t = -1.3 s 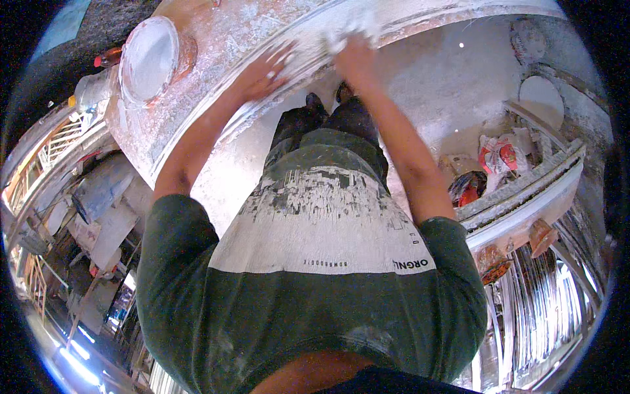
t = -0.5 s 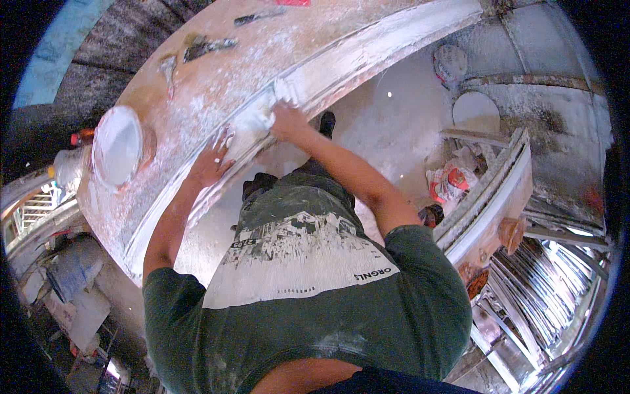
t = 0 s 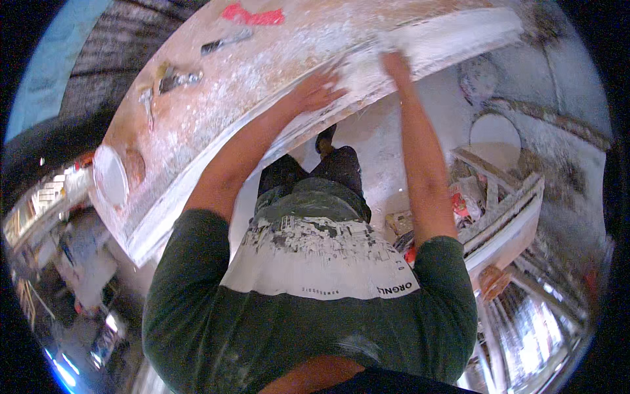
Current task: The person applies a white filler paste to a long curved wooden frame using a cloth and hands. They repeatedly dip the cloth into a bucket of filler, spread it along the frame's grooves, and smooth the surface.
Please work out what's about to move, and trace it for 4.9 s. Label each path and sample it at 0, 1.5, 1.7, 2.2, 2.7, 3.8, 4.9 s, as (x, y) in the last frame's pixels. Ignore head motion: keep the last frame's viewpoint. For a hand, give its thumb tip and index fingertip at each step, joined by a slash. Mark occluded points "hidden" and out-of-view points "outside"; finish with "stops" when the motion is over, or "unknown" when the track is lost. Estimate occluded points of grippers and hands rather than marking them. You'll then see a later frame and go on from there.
white filler-soaked cloth: (390, 46) (432, 32) (379, 63) (344, 95) (325, 81) (465, 28) (494, 18)
left hand: (344, 94)/(340, 74) (393, 70)/(392, 50) (363, 91)/(364, 71) (241, 164)/(239, 142) (287, 129)/(287, 104) (446, 51)/(449, 36) (450, 42)/(449, 25)
right hand: (380, 55)/(386, 57) (425, 41)/(430, 33) (380, 81)/(382, 66) (347, 103)/(349, 86) (318, 96)/(326, 82) (462, 38)/(465, 27) (487, 23)/(487, 20)

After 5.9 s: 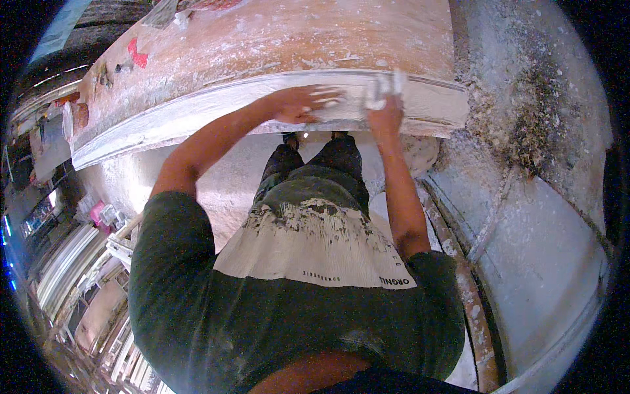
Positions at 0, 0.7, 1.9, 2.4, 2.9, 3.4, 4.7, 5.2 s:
white filler-soaked cloth: (380, 93) (352, 91) (321, 85) (468, 107) (469, 98) (284, 88) (91, 152) (82, 149)
left hand: (320, 120)/(338, 102) (248, 116)/(262, 90) (269, 111)/(285, 89) (404, 106)/(419, 90) (336, 115)/(352, 97) (184, 129)/(175, 117) (96, 190)/(99, 188) (87, 196)/(92, 193)
right hand: (367, 108)/(386, 93) (341, 98)/(353, 92) (300, 93)/(319, 84) (458, 104)/(466, 103) (460, 86)/(471, 79) (295, 104)/(286, 93) (95, 155)/(94, 153) (84, 150)/(84, 149)

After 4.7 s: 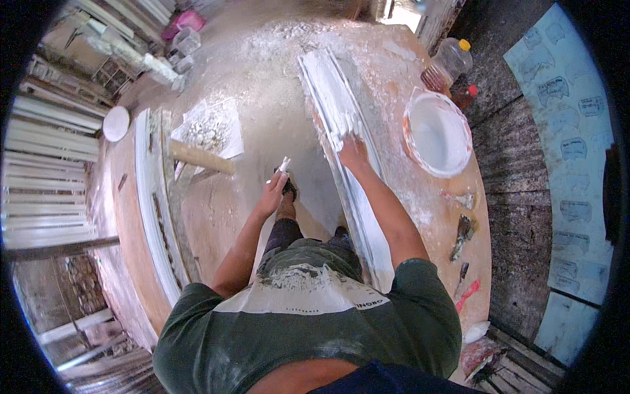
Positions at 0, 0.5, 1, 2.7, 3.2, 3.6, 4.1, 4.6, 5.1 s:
white filler-soaked cloth: (345, 132) (330, 62) (349, 157) (354, 191) (376, 275) (387, 317) (380, 336) (388, 372) (397, 374)
left hand: (285, 181)/(285, 172) (251, 103)/(251, 104) (284, 75)/(286, 76) (329, 136)/(340, 147) (363, 248)/(373, 252) (378, 300)/(388, 305) (385, 321)/(391, 322) (389, 353)/(395, 353) (394, 364)/(398, 364)
right hand: (342, 149)/(343, 140) (329, 67)/(328, 64) (342, 163)/(347, 158) (351, 170)/(352, 185) (377, 259)/(374, 264) (390, 303)/(387, 306) (384, 330)/(385, 332) (391, 360)/(392, 361) (395, 366)/(397, 365)

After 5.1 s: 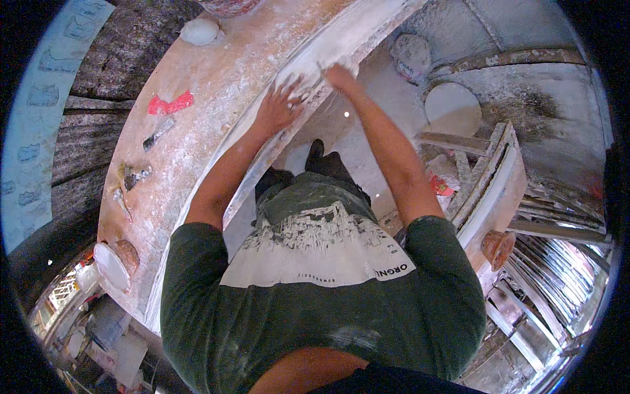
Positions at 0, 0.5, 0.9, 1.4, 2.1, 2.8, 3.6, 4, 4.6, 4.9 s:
white filler-soaked cloth: (338, 67) (333, 86) (358, 59) (337, 72) (358, 77) (331, 71) (368, 53) (386, 34) (414, 9) (391, 26)
left hand: (301, 108)/(303, 96) (314, 103)/(314, 90) (310, 105)/(310, 89) (276, 149)/(278, 134) (328, 77)/(330, 65) (270, 148)/(267, 132) (349, 66)/(351, 57) (360, 42)/(357, 38) (387, 24)/(384, 19) (385, 33)/(385, 26)
right hand: (322, 84)/(324, 77) (320, 94)/(326, 82) (346, 69)/(355, 56) (320, 93)/(326, 82) (345, 88)/(351, 77) (324, 87)/(329, 74) (355, 58)/(358, 56) (373, 39)/(372, 33) (402, 13)/(401, 12) (384, 33)/(387, 28)

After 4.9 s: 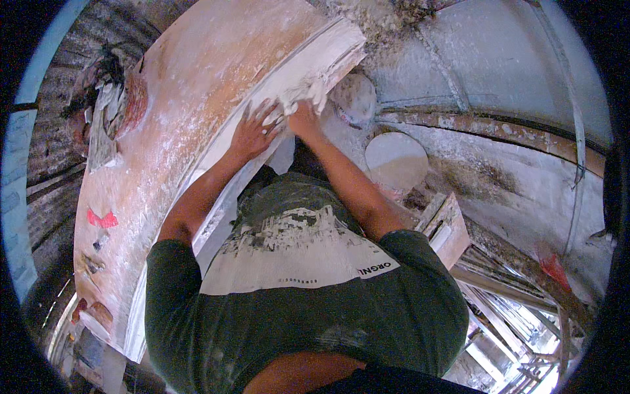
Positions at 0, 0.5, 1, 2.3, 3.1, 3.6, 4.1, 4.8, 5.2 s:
white filler-soaked cloth: (302, 100) (365, 59) (363, 30) (182, 249) (142, 318) (131, 332) (125, 334) (142, 305) (158, 264)
left hand: (280, 131)/(283, 116) (320, 86)/(322, 74) (342, 60)/(340, 48) (165, 287)/(161, 277) (144, 353)/(146, 345) (137, 352)/(138, 346) (124, 342)/(128, 341) (134, 311)/(138, 312) (144, 276)/(152, 280)
right hand: (290, 115)/(298, 102) (345, 62)/(347, 56) (353, 44)/(355, 35) (195, 250)/(185, 250) (150, 320)/(145, 320) (137, 333)/(133, 332) (133, 337)/(129, 336) (152, 314)/(147, 308) (169, 270)/(163, 266)

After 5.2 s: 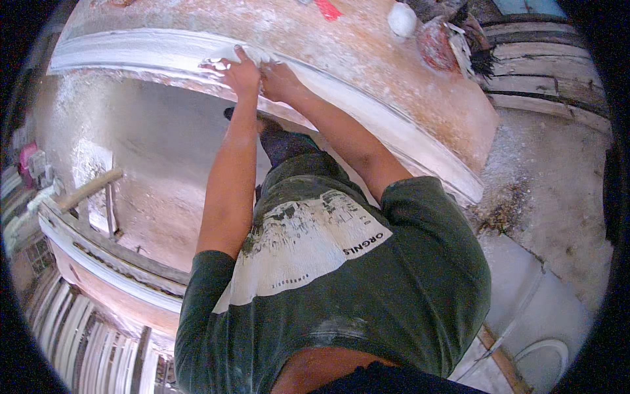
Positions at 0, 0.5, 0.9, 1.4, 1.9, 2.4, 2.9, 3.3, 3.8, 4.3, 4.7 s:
white filler-soaked cloth: (265, 69) (385, 120) (444, 151) (442, 162) (422, 143) (439, 144) (448, 159) (461, 163) (405, 113) (309, 43) (207, 34)
left hand: (246, 51)/(226, 61) (373, 102)/(348, 103) (437, 138)/(418, 133) (451, 162)/(447, 149) (421, 173)/(398, 166) (421, 172)/(403, 161) (430, 165)/(410, 155) (435, 152)/(420, 141) (411, 118)/(398, 106) (272, 76)/(283, 62) (132, 80)/(150, 63)
right hand: (263, 85)/(261, 75) (387, 134)/(383, 126) (445, 158)/(442, 152) (439, 171)/(441, 161) (423, 155)/(418, 146) (441, 158)/(437, 149) (453, 166)/(449, 160) (462, 173)/(460, 165) (401, 126)/(401, 115) (305, 49)/(308, 42) (198, 42)/(200, 33)

